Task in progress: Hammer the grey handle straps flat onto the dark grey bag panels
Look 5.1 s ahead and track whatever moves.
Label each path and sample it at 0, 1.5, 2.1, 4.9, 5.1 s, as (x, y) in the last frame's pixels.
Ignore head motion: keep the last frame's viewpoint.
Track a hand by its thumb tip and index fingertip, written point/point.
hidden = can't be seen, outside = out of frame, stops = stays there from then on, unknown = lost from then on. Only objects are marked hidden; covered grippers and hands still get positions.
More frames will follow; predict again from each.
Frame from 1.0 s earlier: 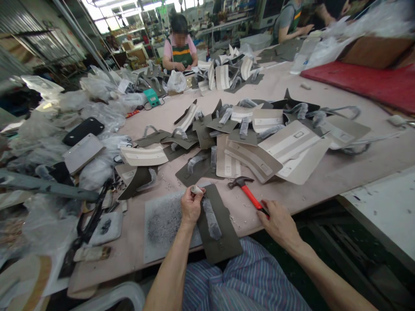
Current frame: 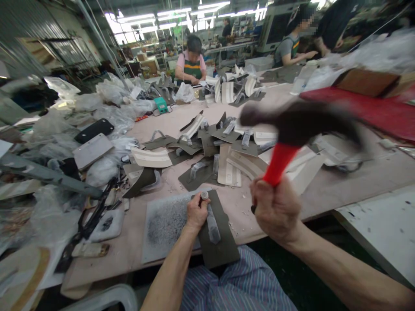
red and black claw hammer: (280, 160) (254, 216) (245, 202) (241, 218) (241, 218)
small metal punch tool: (204, 196) (198, 190) (201, 196) hidden (183, 208)
left hand: (207, 200)/(208, 196) (205, 193)/(201, 188) (206, 197)/(205, 195) (185, 210)/(190, 211) (188, 209)/(187, 206)
right hand: (254, 188)/(251, 193) (211, 213)/(212, 203) (236, 214)/(238, 205) (167, 195)/(161, 186) (196, 173)/(192, 167)

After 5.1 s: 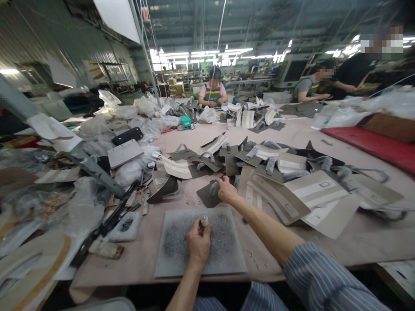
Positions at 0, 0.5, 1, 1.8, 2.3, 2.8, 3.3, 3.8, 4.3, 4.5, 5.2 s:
red and black claw hammer: (277, 245) (277, 245) (277, 245) (280, 244) (284, 256) (281, 223) (278, 227) (279, 244) (279, 244) (279, 244) (273, 241)
small metal punch tool: (204, 223) (200, 223) (201, 220) (226, 216) (226, 217) (230, 222) (229, 221) (227, 219) (208, 201) (219, 208) (224, 212)
dark grey bag panel with strap: (213, 192) (218, 194) (236, 258) (235, 263) (234, 264) (234, 265) (234, 264) (235, 260) (238, 248) (236, 253) (237, 258)
left hand: (209, 225)/(207, 222) (207, 224)/(203, 221) (208, 220)/(204, 218) (232, 219)/(230, 217) (233, 222)/(232, 219) (233, 225)/(235, 223) (233, 227)/(234, 222) (234, 224)/(231, 218) (219, 204)/(211, 200) (227, 212)/(223, 209) (231, 215)/(228, 212)
right hand: (219, 189)/(215, 182) (230, 190)/(229, 190) (238, 259)/(228, 258) (281, 256)/(278, 246) (273, 252)/(274, 252) (281, 229)/(285, 237) (280, 238)/(283, 247) (246, 266)/(236, 259) (241, 234)/(241, 226) (233, 237)/(235, 226) (275, 249)/(277, 248)

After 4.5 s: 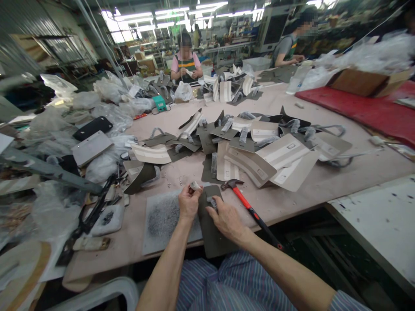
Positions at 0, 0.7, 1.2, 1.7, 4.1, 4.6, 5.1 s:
red and black claw hammer: (248, 206) (246, 204) (240, 188) (288, 147) hidden (248, 208) (248, 208)
small metal punch tool: (194, 187) (201, 189) (205, 189) (207, 190) (180, 203) (188, 190) (200, 190)
dark grey bag panel with strap: (143, 177) (143, 177) (143, 177) (143, 177) (183, 185) (212, 224) (213, 225)
left hand: (202, 188)/(198, 186) (207, 190)/(205, 188) (208, 192)/(209, 191) (209, 195)/(210, 191) (185, 203)/(184, 200) (194, 191)/(191, 187) (206, 191)/(203, 189)
right hand: (210, 208)/(212, 199) (248, 210)/(250, 209) (239, 192)/(239, 200) (257, 173)/(252, 179) (182, 169)/(180, 160) (201, 215)/(206, 209) (212, 211)/(213, 202)

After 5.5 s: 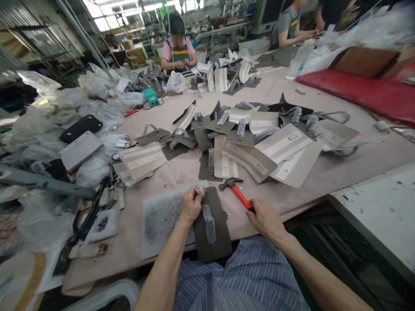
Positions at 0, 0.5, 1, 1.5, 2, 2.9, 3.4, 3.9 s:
red and black claw hammer: (246, 203) (233, 191) (226, 201) (237, 192) (242, 203) (245, 204) (241, 184) (251, 171)
small metal punch tool: (198, 190) (201, 192) (202, 195) (202, 193) (168, 178) (196, 186) (203, 188) (203, 190)
left hand: (203, 194)/(204, 191) (203, 196)/(206, 194) (204, 198)/(207, 194) (205, 198)/(206, 193) (181, 180)/(175, 177) (202, 187)/(200, 185) (204, 193)/(206, 189) (204, 193)/(207, 190)
right hand: (249, 210)/(250, 207) (233, 199)/(236, 205) (232, 202)/(237, 208) (237, 207)/(235, 197) (207, 210)/(208, 209) (244, 209)/(248, 204) (239, 194)/(241, 201) (245, 185)/(243, 189)

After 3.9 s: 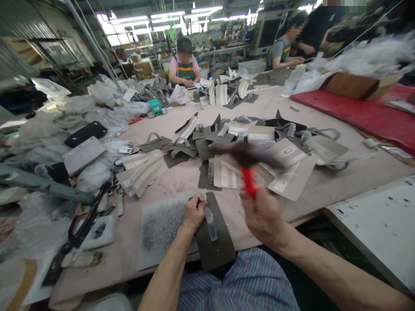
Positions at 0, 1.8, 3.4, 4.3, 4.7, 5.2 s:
red and black claw hammer: (250, 181) (236, 210) (236, 210) (236, 210) (244, 214) (237, 193)
small metal punch tool: (202, 198) (174, 211) (181, 215) (193, 197) (195, 197) (200, 199)
grey bag panel with beige backing: (148, 172) (124, 179) hidden (206, 232) (210, 232) (209, 235)
left hand: (204, 201)/(206, 198) (178, 213)/(178, 209) (187, 219)/(186, 212) (199, 198)/(197, 195) (200, 199)/(200, 196) (202, 203)/(204, 199)
right hand: (245, 195)/(243, 198) (136, 189)/(131, 176) unknown

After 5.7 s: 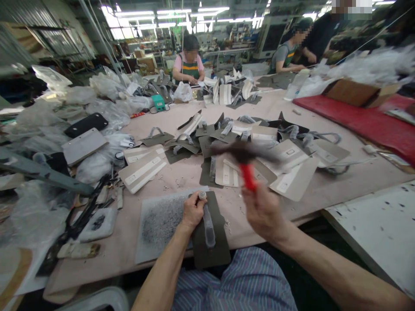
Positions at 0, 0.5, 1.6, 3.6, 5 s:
red and black claw hammer: (249, 179) (243, 204) (250, 213) (234, 202) (222, 208)
left hand: (204, 200)/(206, 196) (204, 200)/(205, 196) (205, 191)/(201, 186) (205, 202)/(207, 201) unknown
right hand: (238, 197)/(239, 202) (243, 210)/(241, 205) (203, 216)/(205, 206) (235, 205)/(241, 211) (132, 216)/(129, 206)

